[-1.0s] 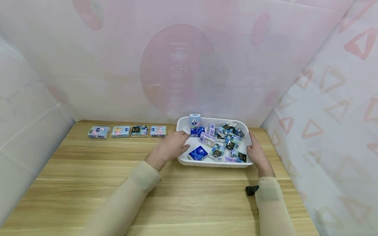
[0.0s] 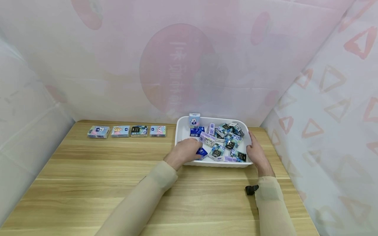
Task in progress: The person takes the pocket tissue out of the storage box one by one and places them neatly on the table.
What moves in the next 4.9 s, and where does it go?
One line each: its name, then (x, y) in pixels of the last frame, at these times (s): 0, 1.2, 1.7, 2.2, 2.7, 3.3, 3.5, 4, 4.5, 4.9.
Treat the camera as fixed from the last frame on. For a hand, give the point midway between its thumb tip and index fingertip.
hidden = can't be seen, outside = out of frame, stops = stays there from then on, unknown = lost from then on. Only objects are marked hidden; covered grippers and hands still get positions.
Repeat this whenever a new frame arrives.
dark blue tissue pack: (201, 153) (198, 146) (191, 140) (179, 138) (167, 140) (159, 144) (159, 145) (159, 145) (160, 142) (157, 141)
left hand: (196, 154) (195, 146) (187, 141) (176, 139) (165, 142) (157, 143) (156, 145) (157, 144) (157, 142) (162, 139)

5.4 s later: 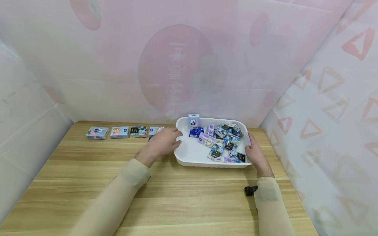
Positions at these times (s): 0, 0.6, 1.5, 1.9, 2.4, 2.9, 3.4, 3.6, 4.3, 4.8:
lilac cartoon tissue pack: (206, 140) (206, 140) (206, 140) (209, 143) (208, 143) (202, 139) (189, 135) (184, 133) (160, 132) (148, 134)
left hand: (177, 139) (190, 141) (205, 141) (204, 140) (204, 139) (196, 136) (183, 133) (178, 132) (154, 131) (142, 134)

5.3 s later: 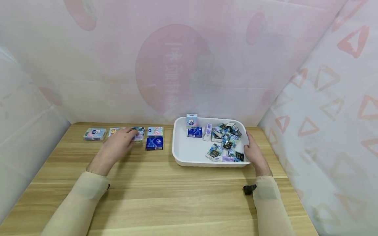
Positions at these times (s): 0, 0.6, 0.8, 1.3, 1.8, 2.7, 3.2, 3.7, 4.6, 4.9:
lilac cartoon tissue pack: (138, 138) (137, 143) (136, 145) (137, 145) (138, 144) (134, 143) stops
left hand: (132, 138) (131, 141) (131, 144) (132, 145) (133, 144) (161, 139) (180, 143) (197, 149) (223, 157) (223, 161)

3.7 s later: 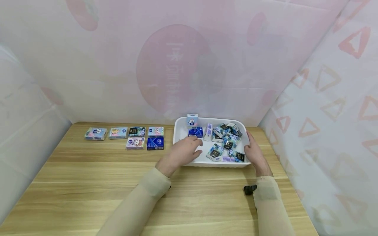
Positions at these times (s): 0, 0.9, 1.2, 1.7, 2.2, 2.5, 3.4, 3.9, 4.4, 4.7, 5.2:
lilac cartoon tissue pack: (229, 159) (229, 159) (229, 159) (228, 159) (222, 156) (216, 152) (192, 141) (174, 139) (158, 137) (146, 136) (129, 137)
left hand: (197, 149) (224, 157) (224, 161) (224, 161) (217, 153) (210, 148) (188, 140) (170, 137) (153, 136) (142, 136) (126, 137)

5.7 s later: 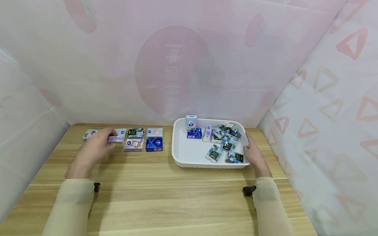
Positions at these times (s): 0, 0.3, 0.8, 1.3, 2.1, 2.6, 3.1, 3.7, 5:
left hand: (112, 140) (109, 143) (108, 145) (109, 145) (111, 150) (112, 148) (120, 140) (151, 138) (204, 149)

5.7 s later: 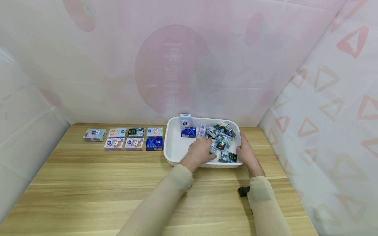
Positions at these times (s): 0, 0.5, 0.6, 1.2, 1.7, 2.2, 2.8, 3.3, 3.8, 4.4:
black and teal tissue pack: (211, 151) (212, 152) (211, 152) (203, 146) (188, 141) (170, 137) (145, 135) (129, 135) (111, 138) (94, 143)
left hand: (207, 150) (206, 150) (205, 150) (198, 146) (184, 140) (166, 137) (143, 135) (127, 136) (109, 138) (92, 143)

